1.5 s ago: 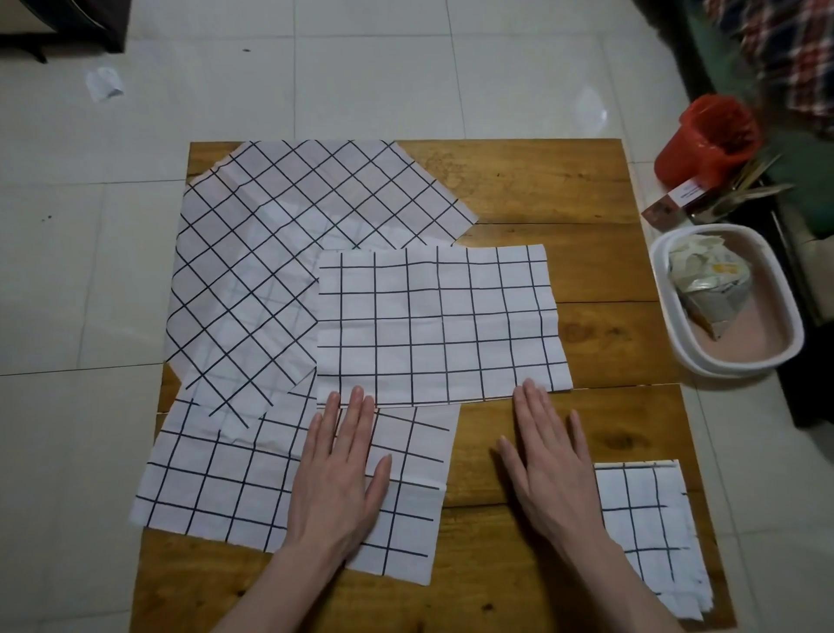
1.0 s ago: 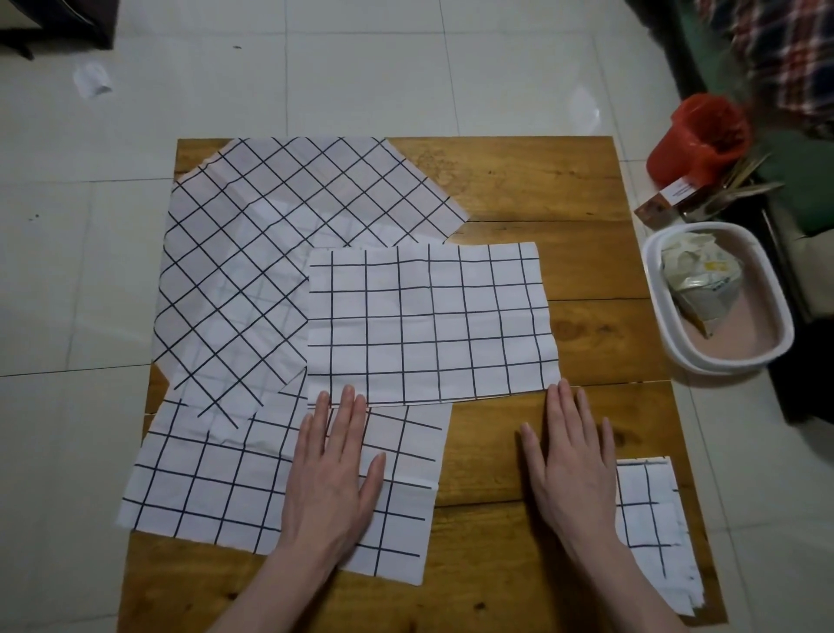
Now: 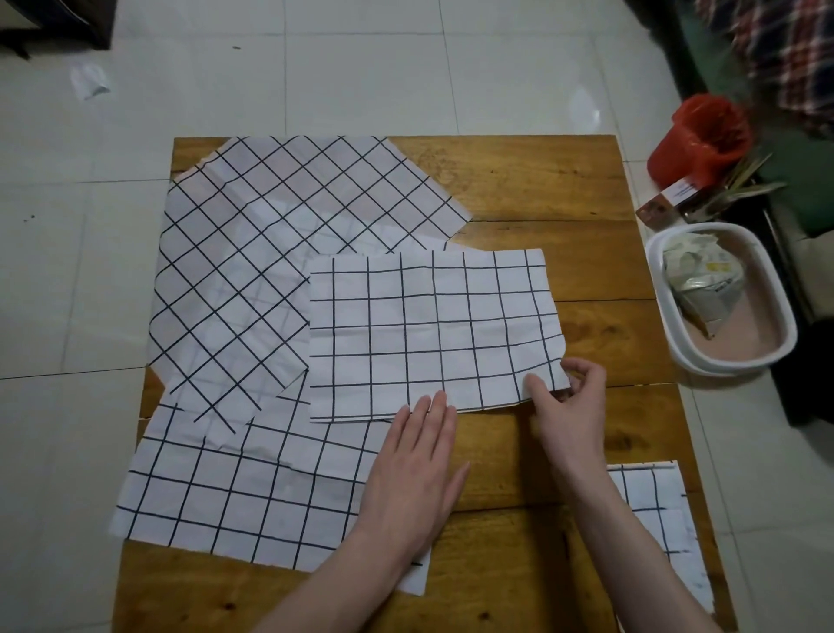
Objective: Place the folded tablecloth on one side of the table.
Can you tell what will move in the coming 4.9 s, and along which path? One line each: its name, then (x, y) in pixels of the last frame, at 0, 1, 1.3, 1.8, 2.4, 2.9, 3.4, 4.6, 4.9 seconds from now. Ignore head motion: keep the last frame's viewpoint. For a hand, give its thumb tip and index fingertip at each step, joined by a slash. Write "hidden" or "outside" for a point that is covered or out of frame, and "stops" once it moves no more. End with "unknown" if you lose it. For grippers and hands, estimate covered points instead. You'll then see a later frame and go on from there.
white grid-patterned tablecloth: (434, 334) (429, 344) (396, 338) (385, 352) (387, 351) (408, 360) (435, 360) stops
left hand: (464, 460)/(443, 409) (378, 458)/(355, 409) (358, 460)/(341, 414) (350, 464)/(329, 405) (379, 480)/(368, 425) (423, 508)/(420, 449) (385, 474)/(370, 416) (432, 477)/(415, 424) (426, 478)/(415, 420)
right hand: (529, 373)/(559, 357) (437, 400)/(442, 360) (375, 410)/(368, 369) (343, 434)/(340, 394) (421, 374)/(415, 341) (444, 410)/(451, 374) (460, 435)/(465, 389) (438, 473)/(446, 417) (458, 466)/(474, 413)

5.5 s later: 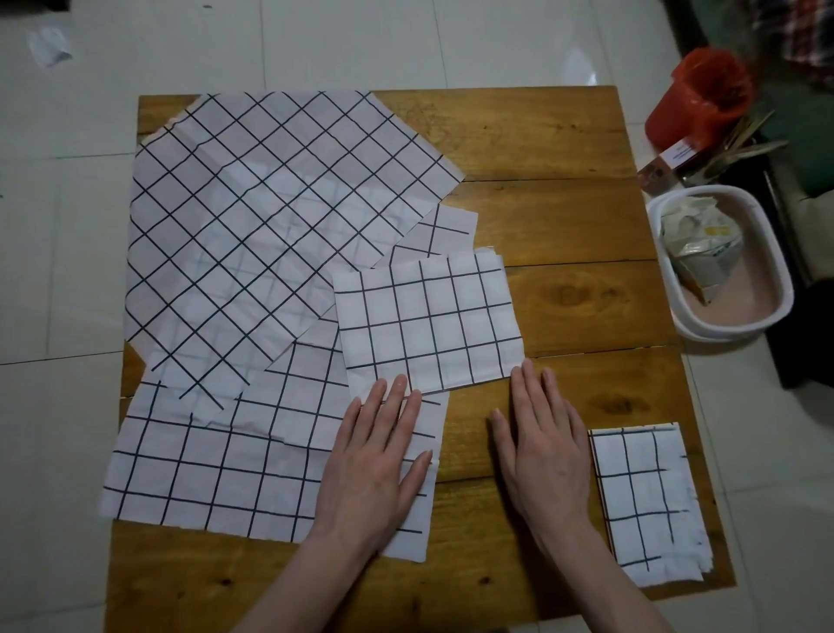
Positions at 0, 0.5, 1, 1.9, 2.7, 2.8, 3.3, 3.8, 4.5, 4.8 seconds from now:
white grid-patterned tablecloth: (427, 324) (430, 325) (435, 326) (417, 328) (406, 329) (407, 328) (420, 328) (430, 320) stops
left hand: (423, 449)/(409, 389) (432, 444)/(413, 391) (444, 439)/(432, 387) (392, 436)/(380, 391) (387, 436)/(385, 392) (390, 435)/(388, 392) (379, 399)/(359, 348) (408, 420)/(396, 369) (412, 421)/(395, 367) (420, 427)/(393, 367)
right hand: (499, 410)/(522, 370) (494, 386)/(523, 349) (487, 357)/(529, 327) (412, 391)/(408, 370) (393, 402)/(394, 362) (412, 391)/(398, 360) (431, 377)/(434, 338) (424, 390)/(431, 342) (436, 416)/(453, 360) (462, 401)/(485, 353)

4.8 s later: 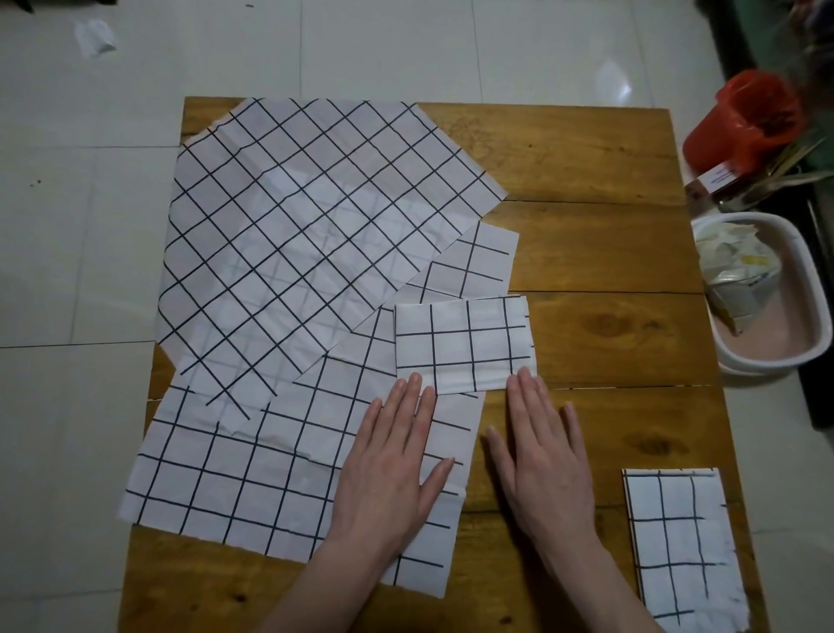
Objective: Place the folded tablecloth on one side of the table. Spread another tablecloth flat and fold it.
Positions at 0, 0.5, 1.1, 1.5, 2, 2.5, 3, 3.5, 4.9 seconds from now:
white grid-patterned tablecloth: (464, 345) (463, 345) (471, 377) (470, 402) (487, 425) (526, 495) (563, 562) (570, 554) hidden
left hand: (447, 452)/(423, 388) (453, 454)/(422, 388) (445, 418)/(425, 381) (445, 421)/(438, 386) (450, 397)/(429, 372) (478, 462)/(482, 453) (511, 539)/(519, 518) (525, 546)/(525, 505) unknown
right hand: (492, 429)/(518, 380) (496, 420)/(517, 377) (478, 366)/(496, 320) (490, 380)/(503, 383) (511, 413)/(507, 399) (573, 478)/(577, 475) (621, 554)/(622, 549) (620, 542)/(617, 536) unknown

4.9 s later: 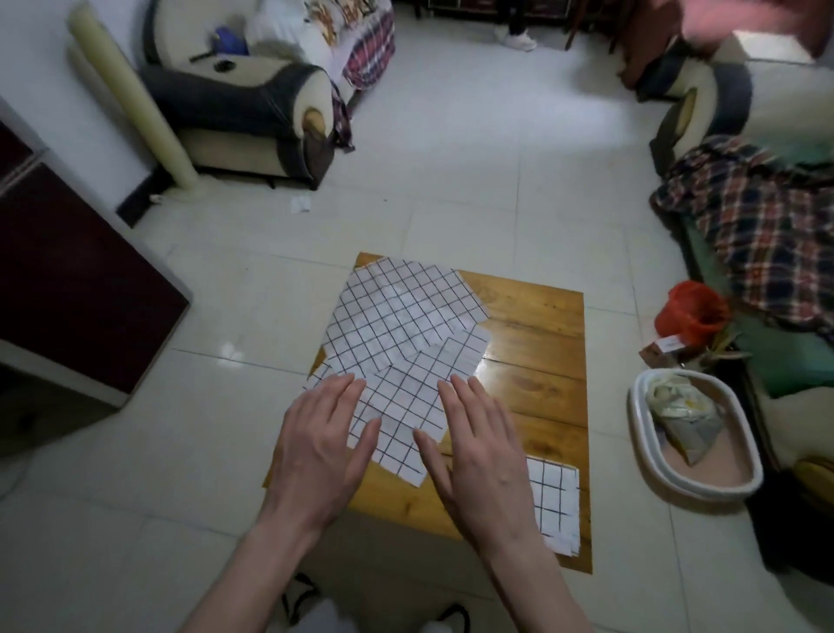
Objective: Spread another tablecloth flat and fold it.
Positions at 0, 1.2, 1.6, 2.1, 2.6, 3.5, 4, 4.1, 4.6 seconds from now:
left hand: (375, 417)/(359, 385) (159, 245)/(174, 227) (243, 207)/(257, 194) (305, 189)/(323, 180) (349, 190)/(369, 189) (380, 293)/(396, 292) (385, 299)/(405, 301) (389, 299)/(408, 302) (390, 297)/(398, 301)
right hand: (422, 429)/(447, 384) (226, 264)/(275, 247) (282, 236)/(322, 227) (321, 213)/(358, 211) (360, 217)/(392, 223) (393, 304)/(413, 305) (392, 319)/(413, 322) (392, 321)/(413, 326) (392, 323)/(397, 325)

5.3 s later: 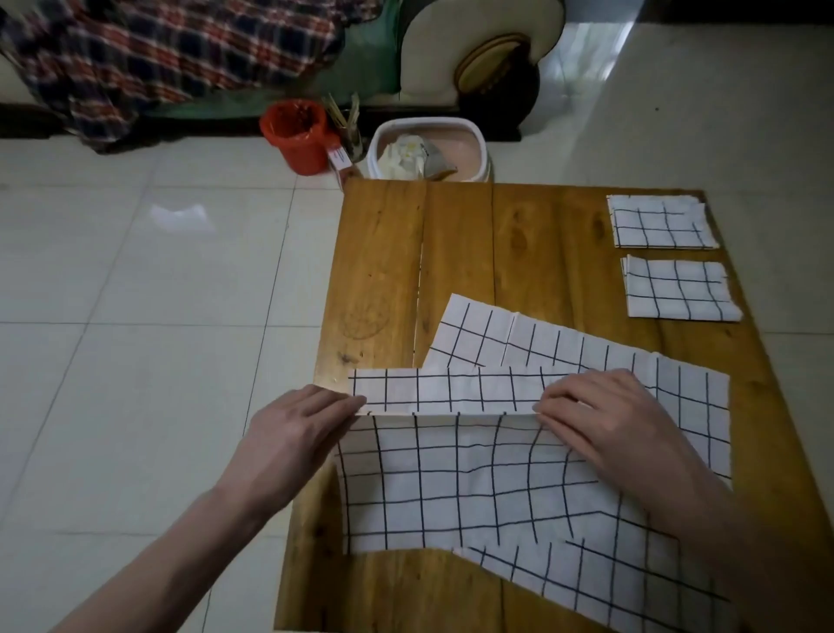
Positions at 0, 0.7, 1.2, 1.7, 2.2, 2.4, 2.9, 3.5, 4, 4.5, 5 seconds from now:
white grid-patterned tablecloth: (463, 459) (473, 379) (473, 419) (475, 433) (475, 435) (475, 434) (470, 434) (460, 435) (462, 434) (464, 436) (495, 443)
left hand: (354, 417)/(362, 403) (353, 433)/(370, 399) (339, 529)/(377, 465) (365, 542)/(383, 483) (441, 573)/(435, 500) (443, 573)/(432, 500) (423, 576)/(401, 498) (410, 577)/(383, 499) (481, 571)/(465, 498) (480, 568)/(465, 501) (513, 579)/(494, 510)
right hand: (542, 414)/(540, 408) (594, 467)/(583, 443) (610, 539)/(593, 493) (586, 526)/(587, 501) (433, 572)/(451, 505) (439, 572)/(453, 506) (508, 563)/(527, 503) (549, 549)/(566, 498) (563, 498)/(600, 473) (566, 495)/(580, 499) (587, 496)/(587, 519)

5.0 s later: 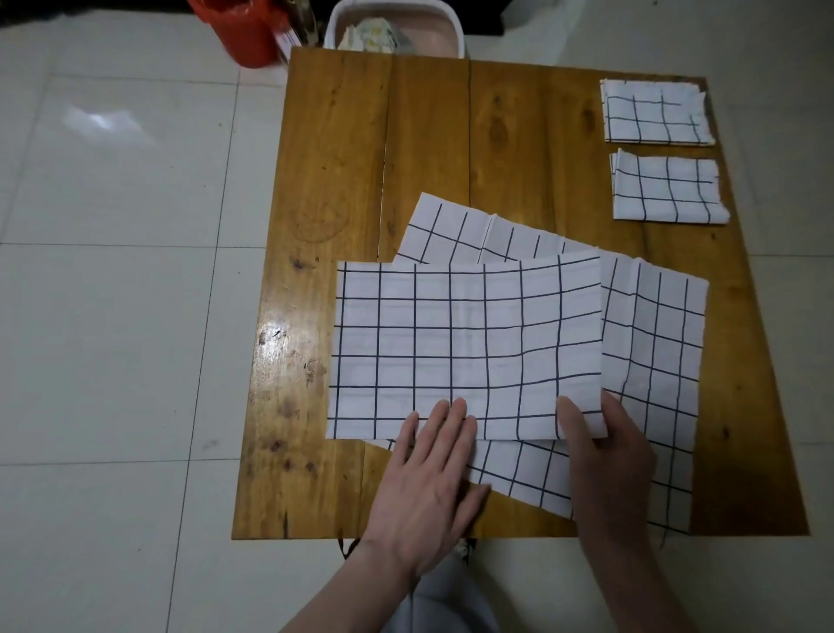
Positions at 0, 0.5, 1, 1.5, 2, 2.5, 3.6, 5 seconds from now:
white grid-patterned tablecloth: (467, 351) (424, 344) (400, 347) (393, 350) (394, 349) (411, 345) stops
left hand: (480, 480)/(463, 417) (420, 455)/(402, 395) (360, 447)/(336, 393) (353, 451)/(333, 393) (367, 470)/(363, 411) (359, 414)/(338, 363) (408, 462)/(389, 403) (442, 448)/(422, 392)
right hand: (562, 396)/(560, 419) (451, 398)/(450, 349) (361, 397)/(363, 360) (331, 411)/(355, 363) (451, 355)/(432, 330) (463, 392)/(467, 353) (415, 456)/(415, 396) (480, 374)/(510, 340)

